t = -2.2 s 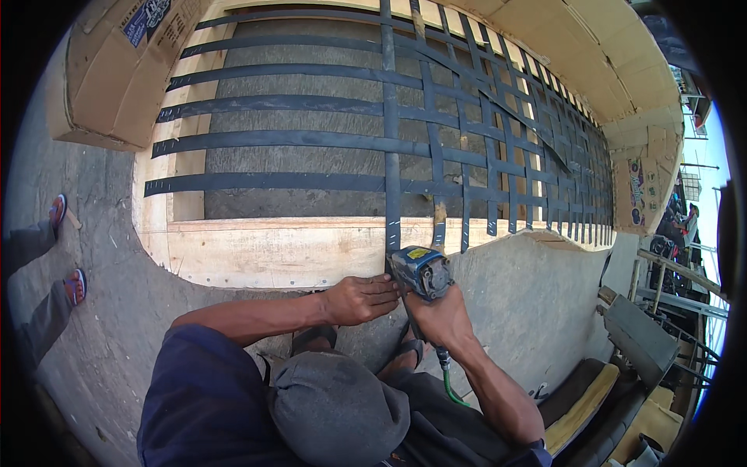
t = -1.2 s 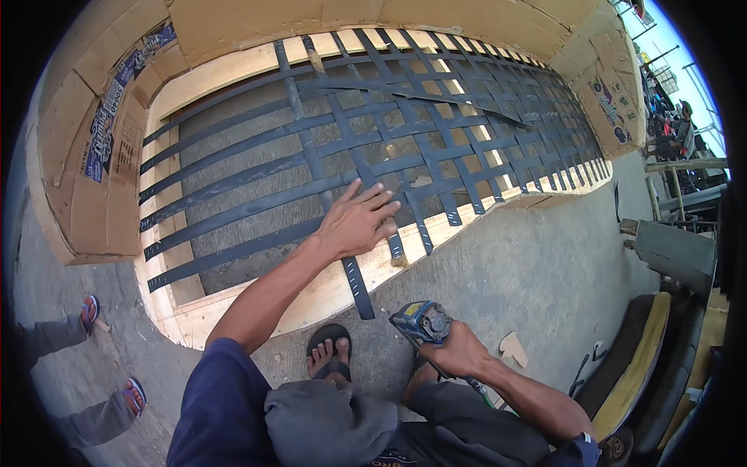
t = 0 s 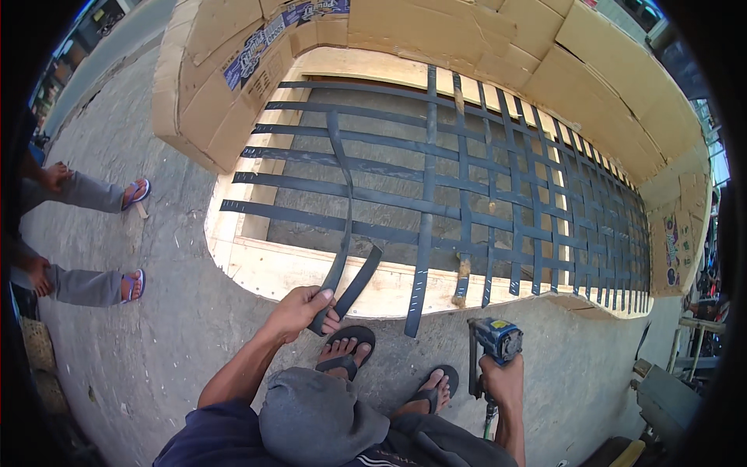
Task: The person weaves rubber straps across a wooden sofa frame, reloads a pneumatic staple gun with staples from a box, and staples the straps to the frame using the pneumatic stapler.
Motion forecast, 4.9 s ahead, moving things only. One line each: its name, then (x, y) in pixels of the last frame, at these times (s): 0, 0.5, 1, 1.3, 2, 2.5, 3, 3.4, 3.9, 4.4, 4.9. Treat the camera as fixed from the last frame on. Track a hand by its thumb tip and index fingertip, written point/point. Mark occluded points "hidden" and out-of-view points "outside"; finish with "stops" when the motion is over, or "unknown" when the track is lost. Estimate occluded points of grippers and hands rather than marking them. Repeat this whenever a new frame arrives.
blue pneumatic staple gun: (495, 348) (490, 266) (489, 273) (489, 274) (486, 277) (487, 277) (489, 277) (489, 280) (490, 282) (495, 287) (497, 290)
black rubber strap: (340, 259) (347, 249) (327, 329) (335, 317) (334, 305) (347, 293) (347, 268) (350, 247) (351, 235) (359, 219) (361, 206)
left hand: (330, 290)/(333, 302) (336, 169)/(319, 159) (340, 300)/(348, 280) (351, 237)/(345, 227) (375, 219)/(362, 225) (385, 182)/(384, 186) (381, 176)/(380, 186) (374, 144)/(363, 148) (399, 165)/(397, 160) (390, 120)/(387, 135) (373, 124)/(363, 120)
right hand: (486, 361)/(484, 361) (482, 278)/(489, 278) (481, 287)/(489, 292) (481, 288)/(488, 290) (479, 288)/(488, 289) (480, 288)/(487, 290) (481, 289)/(487, 291) (483, 290)/(488, 293) (483, 289)/(487, 293) (488, 293)/(490, 299) (490, 295)/(492, 302)

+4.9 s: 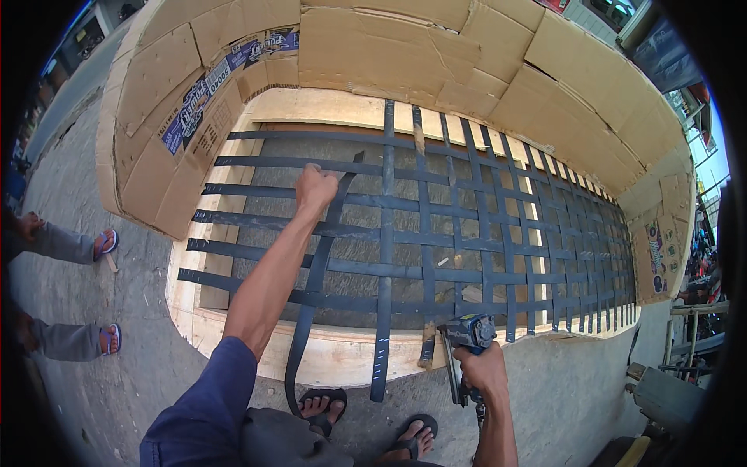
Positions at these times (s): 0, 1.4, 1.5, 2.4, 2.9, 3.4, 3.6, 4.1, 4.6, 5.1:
blue pneumatic staple gun: (468, 343) (497, 270) (500, 241) (381, 96) (380, 96) (381, 98) (382, 98) (385, 98) (394, 106) (385, 103)
black rubber strap: (317, 269) (351, 212) (351, 214) (356, 213) (354, 209) stops
left hand: (326, 174)/(316, 169) (365, 106)/(360, 113) (365, 105)/(360, 113) (366, 108)/(364, 119) (366, 129)/(360, 138) (369, 131)/(366, 140) stops
right hand: (460, 349)/(463, 355) (492, 290)/(488, 288) (494, 261)/(489, 257) (375, 96)/(379, 104) (376, 98)/(378, 107) (379, 101)/(382, 109) (379, 98)/(383, 108) (380, 101)/(384, 106) (388, 109)/(395, 114) (381, 109)/(388, 113)

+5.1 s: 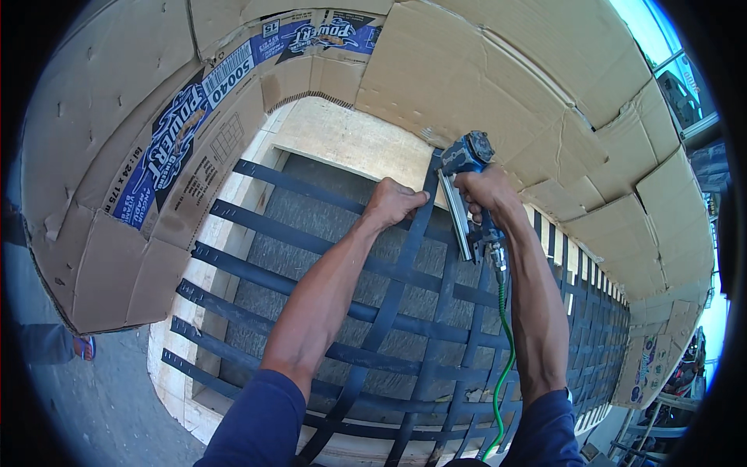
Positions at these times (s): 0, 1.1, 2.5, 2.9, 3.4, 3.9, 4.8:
blue pneumatic staple gun: (467, 177) (469, 173) (508, 447) outside (474, 441) (373, 379) outside
black rubber strap: (393, 294) (394, 291) (362, 329) (357, 344) (369, 338) (372, 365) (375, 402)
left hand: (427, 196)/(420, 208) (429, 194)/(422, 205) (409, 242)/(399, 215) (312, 431)/(297, 423) (361, 419)/(354, 422) (343, 433)/(345, 430) outside
right hand: (459, 184)/(467, 193) (462, 179)/(469, 184) (503, 460)/(499, 448) outside (462, 455)/(460, 445) (380, 387)/(388, 390) outside

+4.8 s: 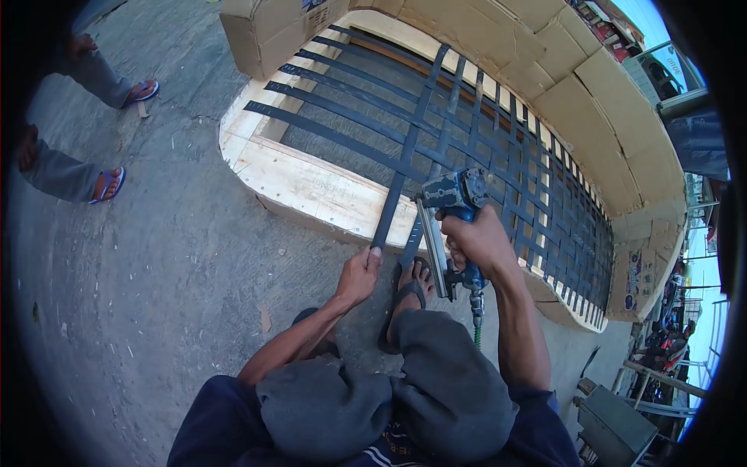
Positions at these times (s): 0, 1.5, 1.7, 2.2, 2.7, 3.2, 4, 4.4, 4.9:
blue pneumatic staple gun: (453, 215) (429, 225) (418, 224) (413, 233) (416, 250) (440, 254) (495, 328) (498, 421) (415, 437)
black rubber strap: (411, 142) (417, 136) (417, 136) (418, 136) (417, 137) (415, 137) (418, 127) stops
left hand: (378, 247)/(376, 264) (383, 248)/(382, 265) (382, 248)/(380, 267) (382, 249)/(382, 265) (380, 252)/(379, 267) (375, 254)/(371, 265) (408, 234)/(409, 216) (394, 206)/(405, 183) (409, 213)/(416, 193)
right hand: (446, 223)/(450, 234) (421, 230)/(422, 241) (412, 229)/(417, 248) (405, 239)/(412, 257) (408, 257)/(414, 269) (432, 261)/(431, 257) (489, 338)/(488, 342) (491, 432)/(494, 429) (411, 445)/(417, 441)

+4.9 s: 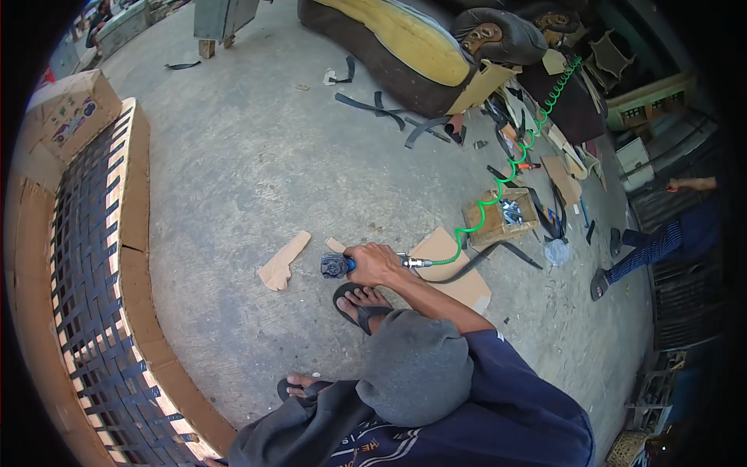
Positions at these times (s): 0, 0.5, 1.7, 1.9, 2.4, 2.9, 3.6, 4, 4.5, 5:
blue pneumatic staple gun: (348, 265) (393, 237) (416, 213) stops
black rubber strap: hidden hidden (612, 381) (634, 380) (567, 413) (102, 316) outside outside (265, 460) (268, 441)
left hand: (211, 439)/(198, 440) (339, 316)/(337, 303) (321, 311)/(303, 304) (292, 317)/(274, 312) (226, 374)/(210, 373) (231, 457)/(220, 463) outside outside/(392, 457) outside outside
right hand: (357, 272)/(351, 257) (395, 256)/(384, 231) (697, 291)/(707, 257) (666, 312)/(678, 287) (581, 430)/(589, 418) (109, 372)/(83, 364) outside outside outside outside

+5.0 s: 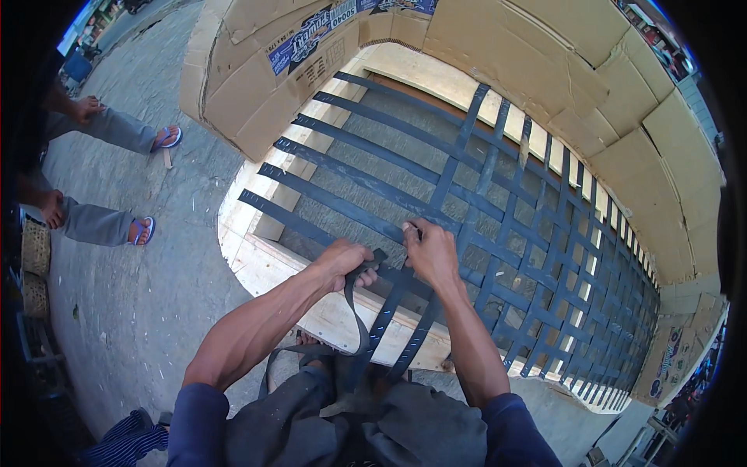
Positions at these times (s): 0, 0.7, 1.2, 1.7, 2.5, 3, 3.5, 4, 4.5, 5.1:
black rubber strap: (357, 321) (371, 247) (347, 267) (377, 230) (395, 225) (401, 217) (373, 204) (338, 108) (309, 167) (342, 176)
left hand: (374, 250)/(378, 260) (368, 232)/(361, 224) (402, 183)/(400, 189) (412, 152)/(404, 150) (437, 122)/(439, 127) (438, 126)/(434, 136) (422, 120)/(419, 127) (404, 89)/(397, 94) (392, 101)/(381, 95) (304, 78)/(292, 80)
right hand: (403, 229)/(405, 233) (439, 126)/(441, 146) (426, 160)/(429, 172) (458, 100)/(461, 102) (439, 106)/(445, 114) (466, 78)/(473, 80) (522, 226)/(535, 212) outside outside (360, 351)/(368, 331)

